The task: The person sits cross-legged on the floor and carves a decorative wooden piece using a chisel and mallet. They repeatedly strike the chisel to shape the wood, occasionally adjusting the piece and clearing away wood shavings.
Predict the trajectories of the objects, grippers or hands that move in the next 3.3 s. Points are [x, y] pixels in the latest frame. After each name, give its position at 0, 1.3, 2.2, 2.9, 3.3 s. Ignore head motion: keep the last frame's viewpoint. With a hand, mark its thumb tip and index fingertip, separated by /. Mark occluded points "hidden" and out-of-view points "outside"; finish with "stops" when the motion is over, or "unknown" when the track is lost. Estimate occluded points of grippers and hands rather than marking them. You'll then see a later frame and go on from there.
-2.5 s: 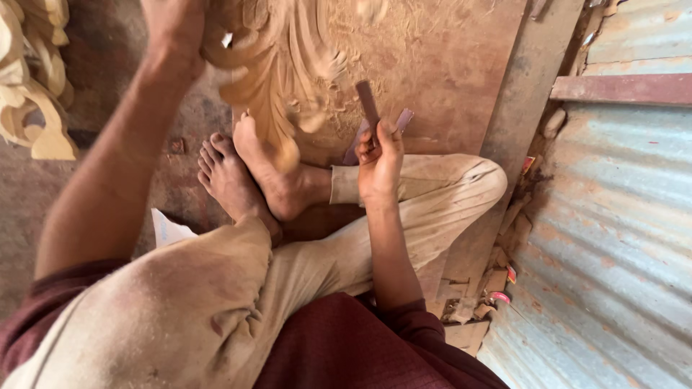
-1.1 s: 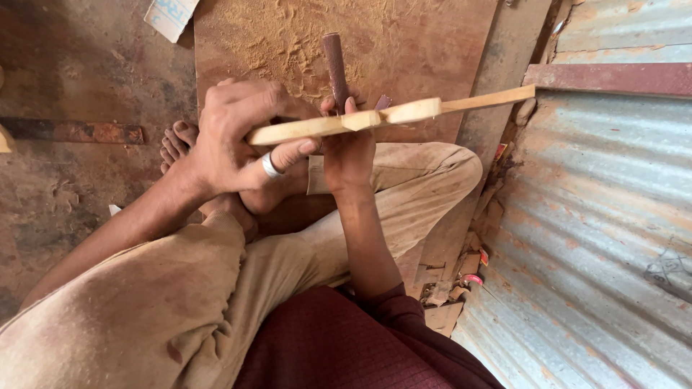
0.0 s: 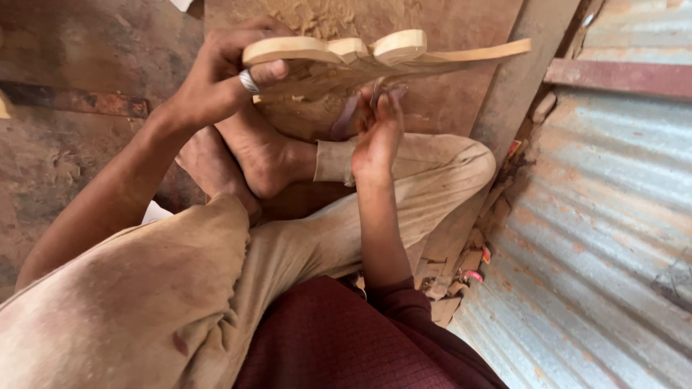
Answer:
carved wooden leaf ornament: [362, 65] [332, 44] [343, 36] stops
folded maroon sandpaper: [375, 95] [352, 97] [317, 90] [293, 63] [289, 59]
left hand: [286, 71]/[296, 63] [269, 80]/[298, 38] [286, 73]/[290, 33] [259, 42]/[268, 23] [268, 51]/[277, 20]
right hand: [386, 98]/[385, 91] [359, 118]/[361, 97] [309, 94]/[314, 61] [283, 75]/[301, 28] [284, 70]/[287, 28]

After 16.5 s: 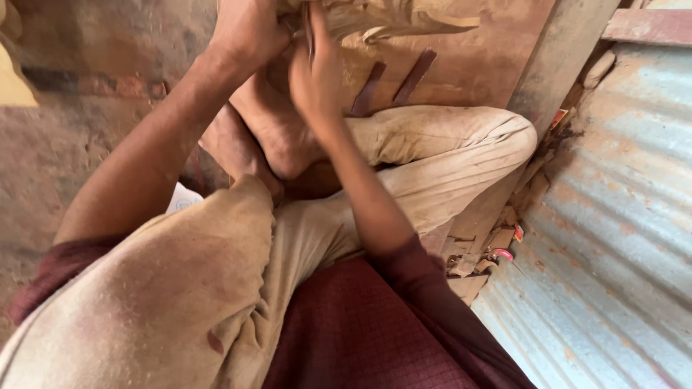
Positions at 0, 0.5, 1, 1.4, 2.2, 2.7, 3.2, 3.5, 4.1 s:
carved wooden leaf ornament: hidden [366, 10] [360, 14] [356, 17] [327, 40] [327, 37] [361, 8] [364, 17] [360, 18]
folded maroon sandpaper: [308, 32] [310, 41] [349, 65] [419, 73] [414, 79] [415, 81] [403, 79] [397, 81] [394, 79]
right hand: [302, 48]/[309, 0] [308, 47]/outside [353, 93]/[359, 42] [404, 92]/[434, 45] [402, 93]/[434, 53] [400, 93]/[436, 53] [390, 96]/[421, 51] [384, 97]/[415, 51] [382, 94]/[411, 50]

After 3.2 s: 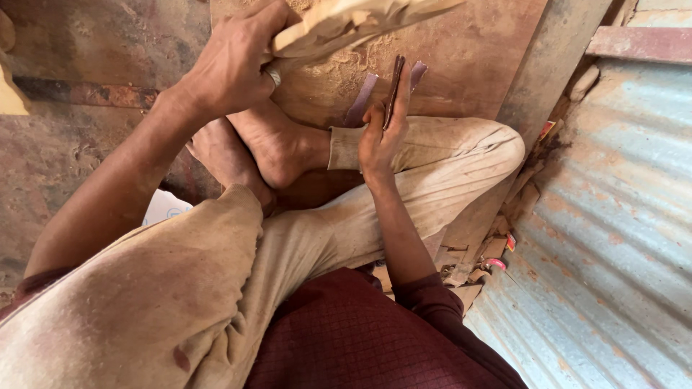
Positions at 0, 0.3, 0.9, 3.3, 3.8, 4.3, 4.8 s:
carved wooden leaf ornament: [348, 24] [363, 35] [363, 36] hidden hidden [260, 29] [260, 29]
folded maroon sandpaper: [393, 92] [386, 93] [383, 92] [313, 48] [292, 36] [307, 60] [305, 61]
right hand: [379, 107]/[409, 65] [373, 109]/[403, 65] [372, 106]/[399, 64] [315, 58]/[320, 36] [300, 44]/[300, 40] [303, 63]/[311, 46] [314, 79]/[312, 69]

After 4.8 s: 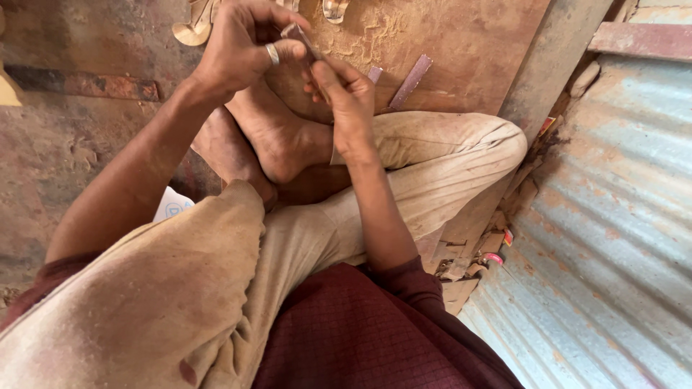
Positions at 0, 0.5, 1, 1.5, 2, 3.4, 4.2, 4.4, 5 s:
folded maroon sandpaper: [308, 48] [300, 45] [318, 48] [319, 64] [316, 77] [312, 94] [315, 94] [313, 94] [307, 83]
left hand: [302, 51]/[302, 28] [293, 43]/[289, 17] [303, 51]/[300, 29] [309, 73]/[304, 30] [311, 70]/[307, 38] [313, 78]/[312, 72] [308, 79]/[313, 64] [307, 84]/[316, 69] [306, 85]/[310, 62]
right hand: [317, 67]/[314, 57] [307, 75]/[314, 47] [334, 68]/[340, 54] [337, 69]/[341, 58] [330, 79]/[336, 62] [327, 88]/[327, 71] [325, 92]/[330, 73] [325, 92]/[329, 79] [317, 95]/[322, 92]

